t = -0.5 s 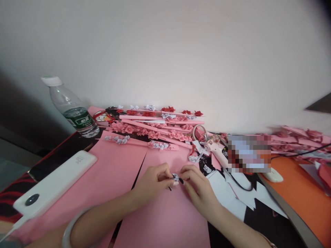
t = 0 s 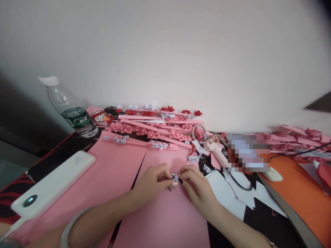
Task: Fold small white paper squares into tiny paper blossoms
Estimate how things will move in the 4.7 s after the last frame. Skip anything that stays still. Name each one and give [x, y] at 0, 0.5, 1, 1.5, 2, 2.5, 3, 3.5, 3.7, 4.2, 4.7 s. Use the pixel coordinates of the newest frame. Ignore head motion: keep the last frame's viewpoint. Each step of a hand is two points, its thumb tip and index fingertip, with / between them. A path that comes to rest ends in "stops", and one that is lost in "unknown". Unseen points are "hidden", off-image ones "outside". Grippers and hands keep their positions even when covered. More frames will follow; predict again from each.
left hand: [176, 183]/[169, 182] [176, 183]/[169, 182] [175, 183]/[169, 182] [175, 183]/[168, 182] [175, 182]/[170, 180] [176, 178]/[175, 173] [177, 189]/[176, 188] [177, 191]/[178, 190] [177, 188]/[177, 191] [178, 188]/[177, 181] [178, 189]/[177, 185]

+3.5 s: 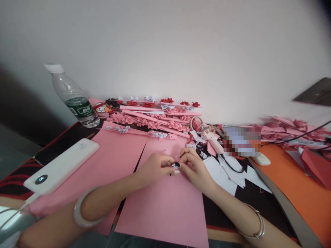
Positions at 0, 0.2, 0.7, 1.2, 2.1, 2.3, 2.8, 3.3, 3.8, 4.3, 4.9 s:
left hand: [177, 172]/[177, 171] [177, 169]/[177, 172] [177, 169]/[177, 163] [178, 169]/[176, 167] [178, 169]/[174, 168] [178, 170]/[176, 168] [179, 168]/[178, 165] [178, 170]/[177, 172] [178, 169]/[179, 167] stops

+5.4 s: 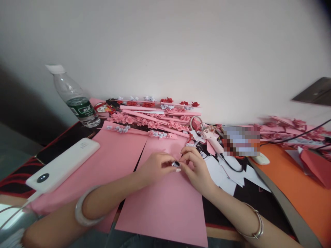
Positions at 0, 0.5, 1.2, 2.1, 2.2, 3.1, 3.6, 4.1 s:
left hand: [179, 169]/[178, 168] [177, 169]/[177, 168] [178, 169]/[177, 170] [177, 171]/[174, 173] [178, 171]/[177, 170] [177, 164]/[179, 162] [176, 158]/[179, 162] [176, 159]/[179, 162]

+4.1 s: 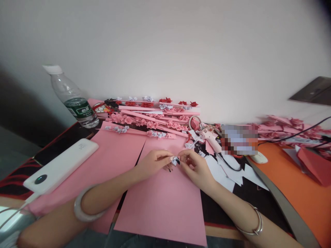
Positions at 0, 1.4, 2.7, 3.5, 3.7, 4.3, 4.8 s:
left hand: [174, 159]/[177, 161] [174, 161]/[177, 166] [172, 156]/[175, 160] [172, 157]/[175, 160] [172, 158]/[175, 161] [173, 159]/[177, 162] [172, 161]/[174, 169]
right hand: [182, 161]/[178, 158] [181, 162]/[179, 159] [187, 161]/[182, 159] [184, 159]/[190, 167] [187, 157]/[192, 170] [183, 162]/[178, 156] [181, 165]/[174, 163]

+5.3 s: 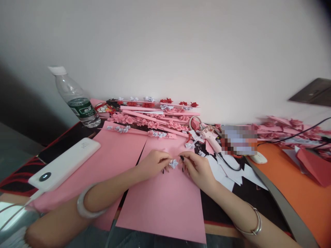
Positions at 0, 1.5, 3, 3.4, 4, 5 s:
tiny white paper blossom: [174, 163] [174, 159] [176, 159] [175, 161] [175, 162] [181, 155]
left hand: [171, 160]/[174, 166] [174, 158]/[177, 159] [175, 158]/[180, 161] [176, 158]/[178, 165] [177, 159]/[178, 166] [173, 150]/[177, 161]
right hand: [185, 158]/[179, 157] [182, 163]/[176, 159] [183, 162]/[178, 158] [182, 163]/[176, 159] [182, 166]/[176, 161] [189, 159]/[184, 156]

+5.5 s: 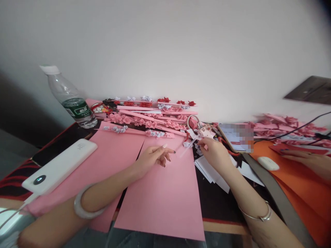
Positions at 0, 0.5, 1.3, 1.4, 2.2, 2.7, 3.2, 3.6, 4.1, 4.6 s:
white paper square: hidden [221, 171] [225, 166] [225, 166] [213, 147] [165, 141] [166, 146] [166, 147] [165, 150] [166, 150]
left hand: [168, 146]/[175, 153] [168, 145]/[174, 153] [168, 146]/[174, 155] [167, 146]/[174, 155] [168, 146]/[174, 145] [161, 145]/[156, 150] [163, 150]/[159, 155] [165, 150]/[162, 153] [160, 139]/[161, 146] [159, 139]/[163, 145]
right hand: [204, 146]/[199, 145] [206, 160]/[210, 163] [232, 173]/[218, 159] [232, 172]/[218, 160] [221, 140]/[219, 143] [177, 138]/[171, 133] [176, 146]/[175, 149] [174, 145]/[172, 148] [171, 158]/[175, 157] [167, 159]/[171, 152]

